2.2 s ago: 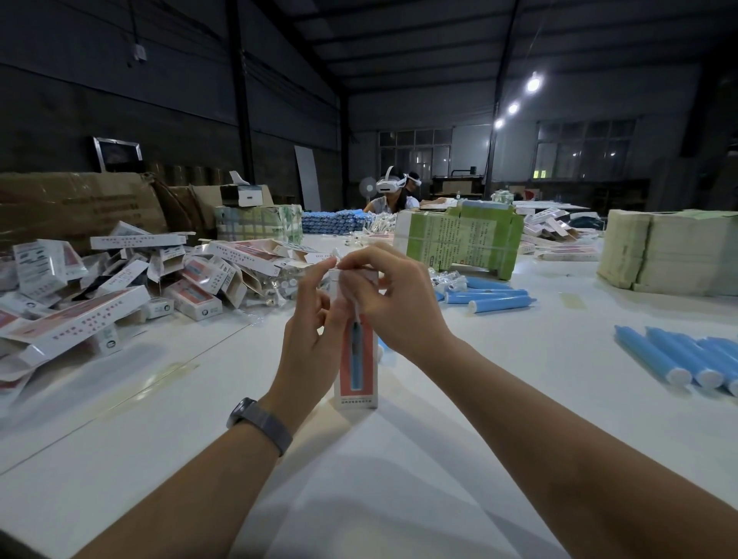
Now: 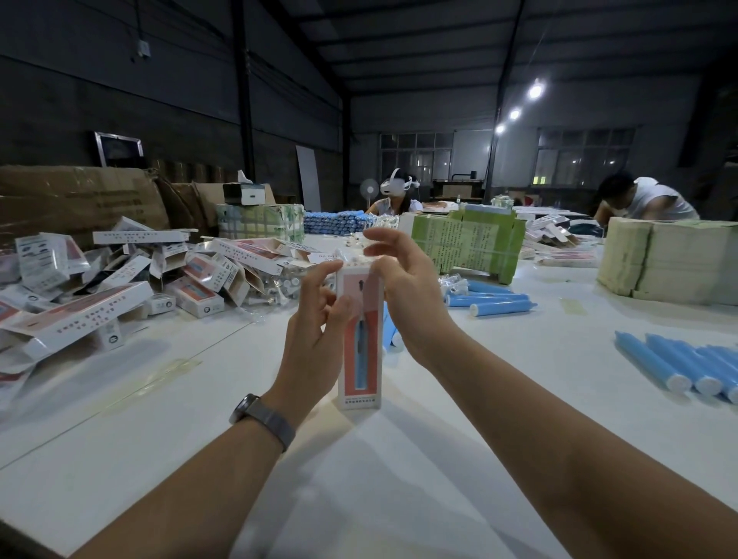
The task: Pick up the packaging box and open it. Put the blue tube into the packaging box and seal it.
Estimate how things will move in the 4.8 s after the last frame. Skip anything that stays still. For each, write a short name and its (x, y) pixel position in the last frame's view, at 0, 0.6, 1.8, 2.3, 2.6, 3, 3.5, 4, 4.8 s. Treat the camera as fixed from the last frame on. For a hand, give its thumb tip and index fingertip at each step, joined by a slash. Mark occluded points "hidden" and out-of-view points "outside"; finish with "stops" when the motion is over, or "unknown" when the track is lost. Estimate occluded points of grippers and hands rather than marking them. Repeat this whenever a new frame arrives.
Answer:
white and pink toothbrush box: (361, 338) (400, 346) outside hidden hidden hidden hidden hidden hidden
white and pink toothbrush box: (83, 322) (83, 322) (83, 322) (83, 322) (83, 322) (114, 304) (339, 321) (351, 313) (316, 336)
left hand: (345, 293)/(347, 270) (345, 315)/(339, 264) unknown
right hand: (379, 263)/(362, 241) (370, 300)/(397, 245) unknown

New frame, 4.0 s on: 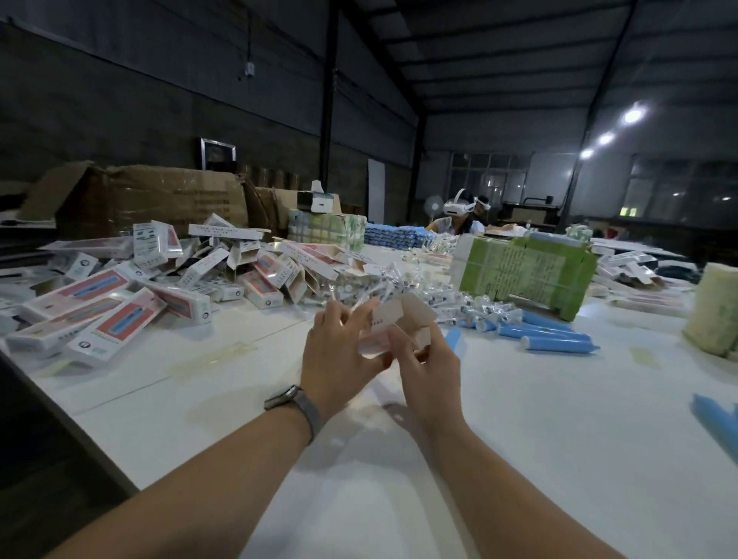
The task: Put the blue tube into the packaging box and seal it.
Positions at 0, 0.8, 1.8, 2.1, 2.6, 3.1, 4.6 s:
white and pink toothbrush box: (392, 325) (359, 339) (371, 336) (374, 335) (377, 329) (390, 331) (326, 300)
blue tube: (453, 338) (453, 338) (436, 352) (441, 353) (455, 340) (453, 222) hidden
left hand: (394, 354)/(373, 302) (388, 328)/(372, 311) (391, 327)/(373, 310) (393, 327)/(372, 309) (386, 318)/(377, 302) (392, 312)/(382, 313) (339, 295)/(314, 298)
right hand: (392, 331)/(396, 332) (423, 364)/(425, 371) (428, 359)/(432, 348) (443, 368)/(448, 353) (458, 351)/(471, 344) (446, 214)/(439, 222) (413, 343)/(413, 307)

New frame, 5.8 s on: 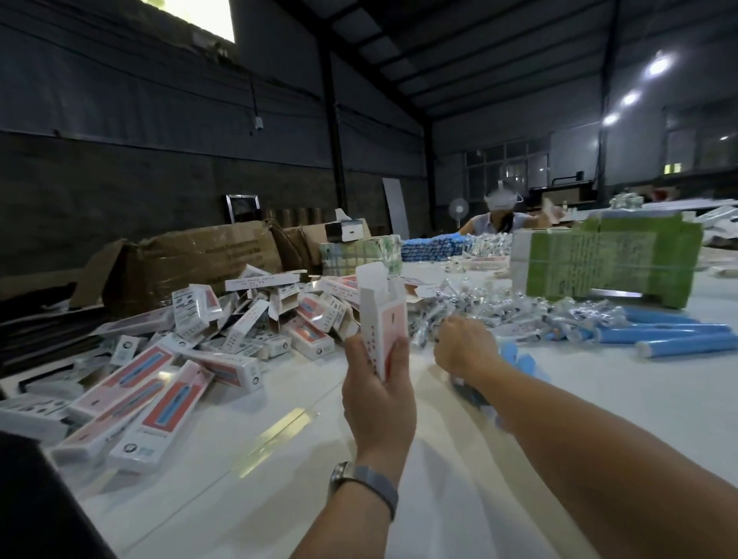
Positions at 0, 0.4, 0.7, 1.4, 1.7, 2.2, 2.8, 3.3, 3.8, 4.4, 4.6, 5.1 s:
white and pink toothbrush box: (384, 340) (407, 349) (619, 393) outside outside outside outside outside outside outside outside outside
brush head in clear wrapper: hidden (524, 325) (691, 277) outside hidden hidden hidden hidden hidden hidden hidden hidden
left hand: (404, 340)/(381, 342) (421, 339)/(400, 348) (656, 368)/(609, 375) outside outside outside/(706, 376) (730, 386)/outside (696, 385)/(691, 340) (707, 383)/(707, 335) (692, 379)/(724, 336) (702, 381)/outside (664, 369)/(655, 318)
right hand: (444, 338)/(444, 341) (512, 332)/(522, 295) (681, 298)/outside outside outside outside/(690, 328) outside (723, 339)/outside (719, 333)/outside (736, 325)/outside (716, 330)/outside (697, 339)/(678, 333)

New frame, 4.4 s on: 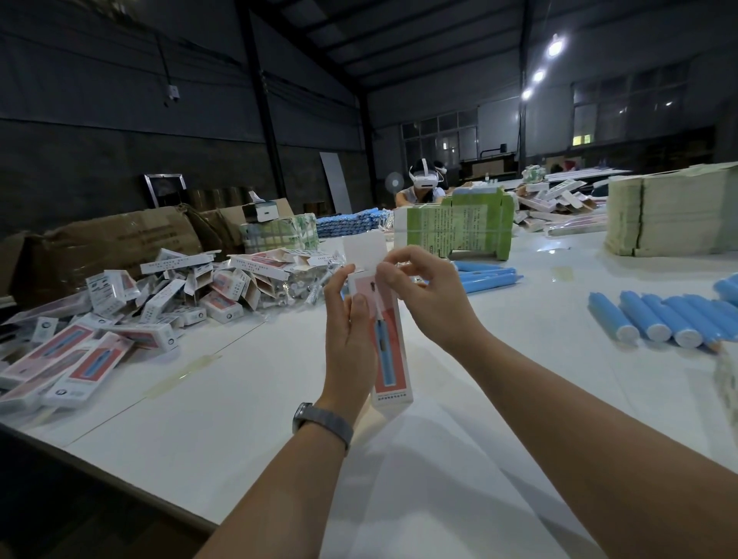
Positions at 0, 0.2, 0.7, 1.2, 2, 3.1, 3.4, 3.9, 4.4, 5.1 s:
left hand: (361, 288)/(364, 265) (361, 288)/(366, 266) (356, 286)/(348, 260) (356, 287)/(363, 265) (358, 289)/(358, 259) (364, 287)/(351, 250) (362, 288)/(350, 250) (356, 289)/(360, 271) (357, 287)/(360, 271) (341, 293)/(342, 261)
right hand: (378, 261)/(382, 270) (375, 264)/(378, 271) (374, 269)/(358, 267) (362, 263)/(369, 276) (355, 274)/(354, 272) (362, 257)/(352, 261) (363, 260)/(352, 265) (366, 261)/(367, 257) (384, 260)/(374, 254) (344, 283)/(367, 250)

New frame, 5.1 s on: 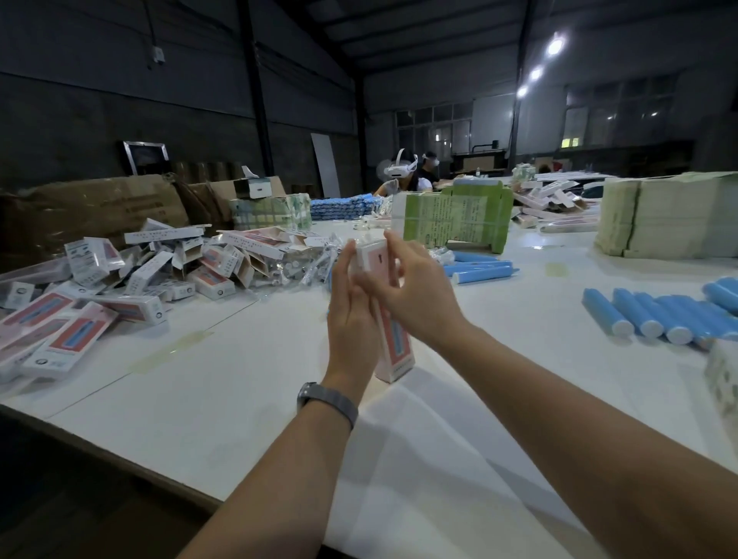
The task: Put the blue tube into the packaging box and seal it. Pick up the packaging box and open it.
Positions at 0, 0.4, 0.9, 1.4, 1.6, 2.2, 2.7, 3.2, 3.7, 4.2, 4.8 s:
white and pink toothbrush box: (386, 313) (535, 318) outside hidden hidden hidden hidden hidden hidden hidden hidden
white and pink toothbrush box: (69, 340) (69, 340) (69, 340) (69, 340) (69, 340) (119, 321) (280, 264) (324, 287) (312, 269) (299, 284) (308, 288)
blue tube: hidden (382, 299) (382, 299) (382, 299) (382, 299) (382, 299) (382, 299) (382, 299) (378, 308) (374, 317) (387, 231)
left hand: (354, 272)/(359, 239) (358, 289)/(350, 259) (392, 310)/(397, 290) (344, 317)/(345, 300) (309, 294)/(315, 283) (144, 337)/(135, 313) (302, 257)/(270, 232) (306, 278)/(333, 285) (337, 302)/(325, 273) (333, 280)/(321, 272) (321, 276)/(326, 270)
right hand: (359, 262)/(382, 230) (474, 254)/(496, 262) outside (379, 326)/(378, 301) (338, 343)/(332, 315) (326, 345)/(307, 330) (328, 332)/(325, 330) (331, 302)/(335, 291) (358, 280)/(353, 280) (384, 316)/(389, 302) (384, 247)/(396, 241)

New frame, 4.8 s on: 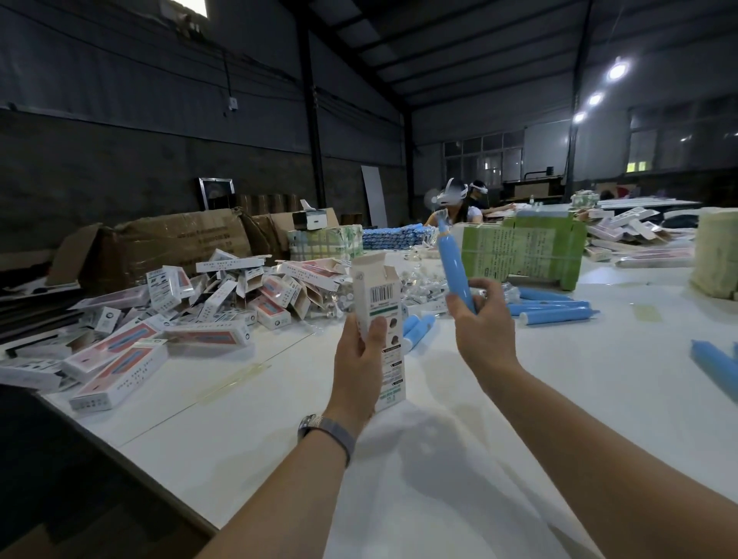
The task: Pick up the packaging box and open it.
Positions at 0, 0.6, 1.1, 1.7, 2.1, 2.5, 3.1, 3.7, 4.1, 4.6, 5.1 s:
white and pink toothbrush box: (381, 340) (405, 335) (404, 336) (380, 331) (369, 320) (360, 291) (368, 303) (388, 312) (405, 320) (397, 321) (396, 335)
blue tube: (454, 271) (432, 217) (416, 244) hidden hidden hidden hidden hidden hidden hidden hidden
brush head in clear wrapper: hidden hidden hidden hidden hidden hidden (431, 283) (419, 243) (430, 234) (408, 272) hidden
left hand: (382, 316)/(386, 310) (410, 327)/(403, 327) (410, 327)/(401, 331) (392, 329)/(381, 321) (399, 327)/(383, 316) (400, 324)/(391, 318) (393, 326)/(383, 318) (405, 328)/(396, 315) (410, 331)/(396, 328) (405, 327)/(393, 321) (377, 311)/(381, 302)
right hand: (449, 288)/(463, 282) (420, 227)/(432, 206) (399, 257)/(418, 201) (437, 347)/(435, 341) (449, 337)/(449, 325) (440, 318)/(438, 315) (441, 282)/(439, 266) (411, 236)/(432, 221) (417, 236)/(433, 228) (400, 275)/(406, 292) (387, 283)/(391, 298)

